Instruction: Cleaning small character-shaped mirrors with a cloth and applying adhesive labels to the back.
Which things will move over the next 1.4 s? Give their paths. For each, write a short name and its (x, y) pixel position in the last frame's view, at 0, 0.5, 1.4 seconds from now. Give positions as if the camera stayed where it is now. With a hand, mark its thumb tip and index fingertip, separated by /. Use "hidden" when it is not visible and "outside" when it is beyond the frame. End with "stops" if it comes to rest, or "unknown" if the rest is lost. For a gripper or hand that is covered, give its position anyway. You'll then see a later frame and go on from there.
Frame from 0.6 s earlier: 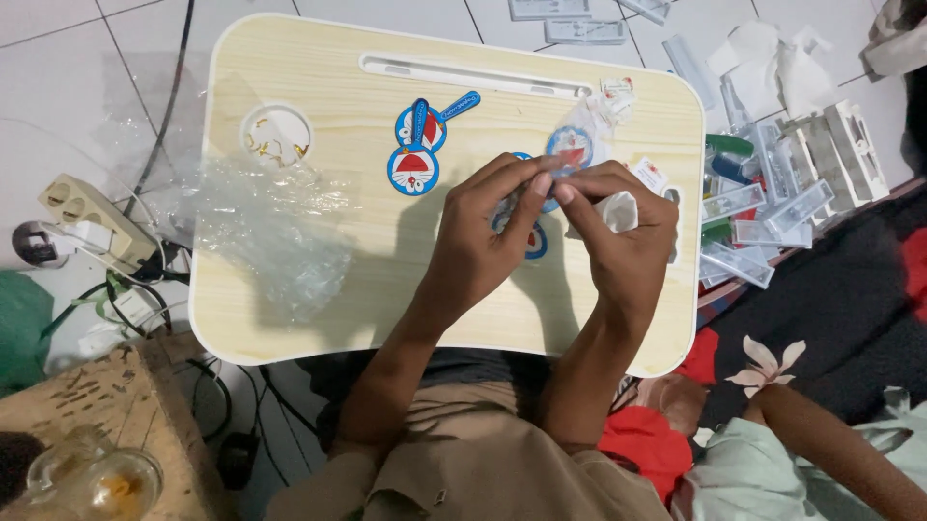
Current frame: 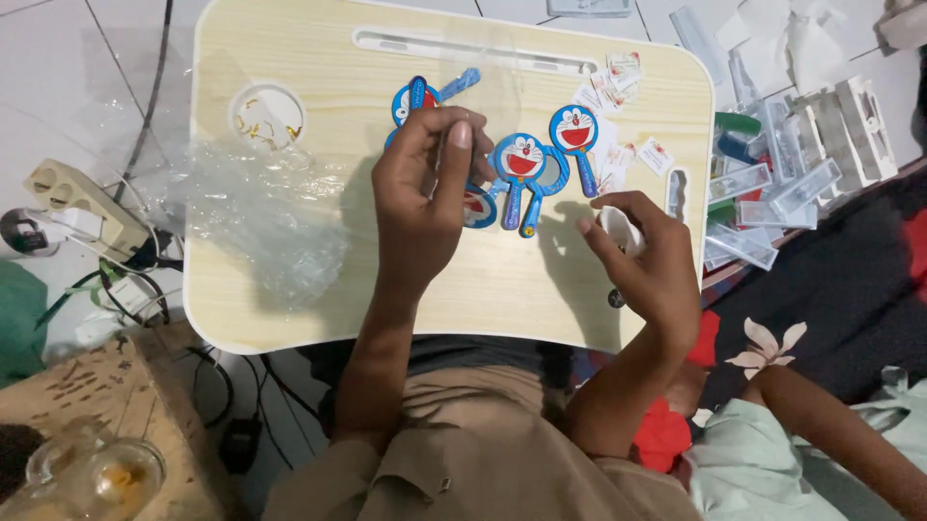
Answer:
clear plastic sleeve: (478, 87) (519, 108) (568, 211)
small white cloth: (620, 229) (579, 258) hidden
left hand: (460, 130)/(485, 128) (478, 140)/(504, 133) (530, 234)/(534, 221)
right hand: (587, 226)/(599, 207) (571, 272)/(586, 234) (314, 98)/(307, 95)

